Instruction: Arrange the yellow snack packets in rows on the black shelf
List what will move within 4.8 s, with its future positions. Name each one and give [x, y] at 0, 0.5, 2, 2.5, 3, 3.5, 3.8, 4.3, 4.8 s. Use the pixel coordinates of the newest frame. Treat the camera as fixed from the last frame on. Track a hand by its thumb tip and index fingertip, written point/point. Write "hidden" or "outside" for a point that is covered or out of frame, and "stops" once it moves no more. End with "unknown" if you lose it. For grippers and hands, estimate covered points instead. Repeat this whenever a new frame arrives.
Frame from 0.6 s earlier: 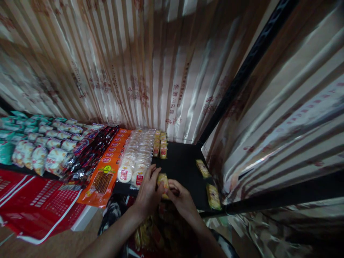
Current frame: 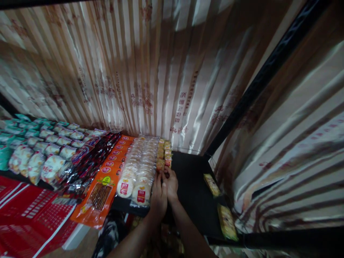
yellow snack packet: [212, 185] [212, 185] [212, 185] [212, 185] [212, 185] [198, 178] [177, 200] [164, 203] [170, 185]
left hand: [163, 184]/[160, 174] [163, 181]/[160, 173] [158, 224]/[161, 232] [161, 212]/[166, 210] [195, 224]/[197, 222] unknown
right hand: [162, 171]/[164, 168] [163, 174]/[161, 171] outside/[147, 241] outside/[153, 242] [195, 193]/[197, 181] [201, 189]/[199, 179] [181, 203]/[179, 194] [170, 206]/[169, 200] [172, 192]/[171, 189]

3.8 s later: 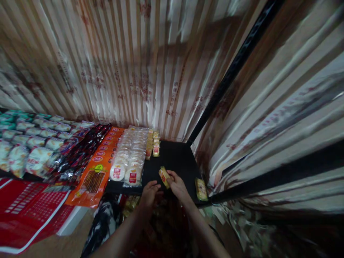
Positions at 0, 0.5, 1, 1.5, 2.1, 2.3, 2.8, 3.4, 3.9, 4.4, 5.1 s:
yellow snack packet: [164, 177] [154, 180] [159, 167] [157, 154] stops
yellow snack packet: [201, 189] [201, 189] [201, 189] [201, 189] [201, 189] [201, 189] [200, 185] [179, 193] [161, 191] [162, 192] [153, 166]
left hand: [159, 186]/[158, 183] [153, 183]/[156, 180] [152, 175]/[153, 168] [155, 170]/[157, 160] [154, 168]/[156, 160] [154, 169]/[157, 161] [165, 188]/[170, 191] [163, 200]/[167, 201] [161, 195]/[162, 194] [155, 196]/[160, 191] [154, 181]/[154, 172]
right hand: [167, 179]/[166, 173] [159, 181]/[157, 177] [160, 171]/[160, 170] [160, 158]/[160, 156] [159, 156]/[159, 154] [163, 161]/[163, 156] [192, 194]/[191, 186] [183, 198]/[181, 188] [169, 197]/[166, 191] [166, 194]/[161, 182] [156, 172]/[156, 168]

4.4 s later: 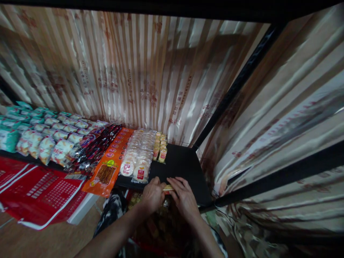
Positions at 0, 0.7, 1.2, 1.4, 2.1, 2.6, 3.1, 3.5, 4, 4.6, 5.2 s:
yellow snack packet: [168, 189] [160, 165] [156, 157] stops
yellow snack packet: hidden hidden hidden hidden hidden hidden hidden hidden hidden [164, 204] [174, 204]
left hand: [162, 191]/[166, 188] [161, 179]/[161, 171] [159, 170]/[158, 164] [159, 169]/[157, 163] [159, 168]/[158, 163] [159, 191]/[164, 192] [158, 222]/[164, 218] [160, 224]/[164, 219] [159, 219]/[159, 210] [158, 210]/[158, 202] [168, 198]/[163, 187]
right hand: [172, 191]/[168, 179] [163, 171]/[163, 168] [159, 164]/[159, 165] [158, 165]/[158, 164] [161, 168]/[159, 164] [165, 188]/[162, 196] [172, 214]/[166, 208] [173, 214]/[168, 209] [166, 218]/[166, 209] [164, 212]/[165, 206] [179, 201]/[170, 203]

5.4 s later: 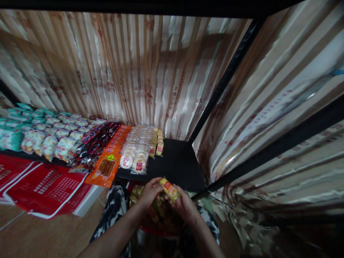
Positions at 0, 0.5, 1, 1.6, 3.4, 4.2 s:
yellow snack packet: [169, 189] [166, 174] [164, 156] [160, 152] stops
left hand: [164, 185]/[162, 179] [164, 179]/[160, 177] [159, 172]/[160, 162] [158, 167]/[159, 156] [156, 166]/[159, 156] [144, 205]/[148, 197]
right hand: [175, 183]/[167, 188] [169, 176]/[168, 176] [166, 156]/[166, 151] [162, 153]/[164, 147] [166, 143]/[166, 140] [153, 200]/[150, 199]

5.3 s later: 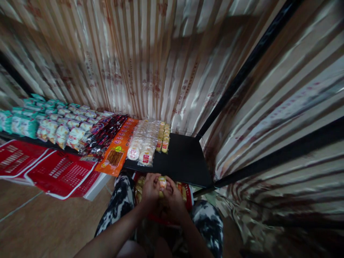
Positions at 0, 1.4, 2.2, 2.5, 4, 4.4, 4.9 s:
yellow snack packet: [162, 184] [160, 151] stops
left hand: [157, 182]/[161, 177] [161, 164]/[160, 155] [161, 166]/[161, 158] [161, 165]/[161, 158] [161, 188]/[163, 182] [160, 187]/[162, 183] [166, 168]/[169, 157]
right hand: [163, 187]/[163, 177] [161, 152]/[163, 150] [163, 156]/[162, 150] [164, 156]/[162, 150] [167, 187]/[164, 184] [167, 188]/[167, 184] [173, 159]/[174, 155]

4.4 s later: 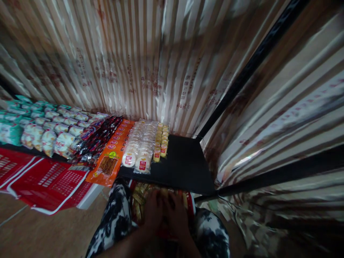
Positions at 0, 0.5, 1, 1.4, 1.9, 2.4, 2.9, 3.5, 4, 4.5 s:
yellow snack packet: hidden [169, 166] [166, 154] [165, 154] stops
left hand: [158, 198]/[161, 192] [164, 177]/[167, 164] [162, 174]/[166, 159] [159, 172]/[162, 160] [159, 171]/[162, 162] [160, 170]/[162, 160] [159, 171]/[163, 162] [165, 166]/[167, 157] stops
right hand: [166, 199]/[166, 193] [172, 166]/[173, 161] [169, 154]/[169, 152] [168, 153]/[169, 150] [166, 155]/[167, 150] [165, 156]/[167, 151] [167, 157]/[167, 154] [174, 152]/[172, 149] [173, 144]/[170, 140] unknown

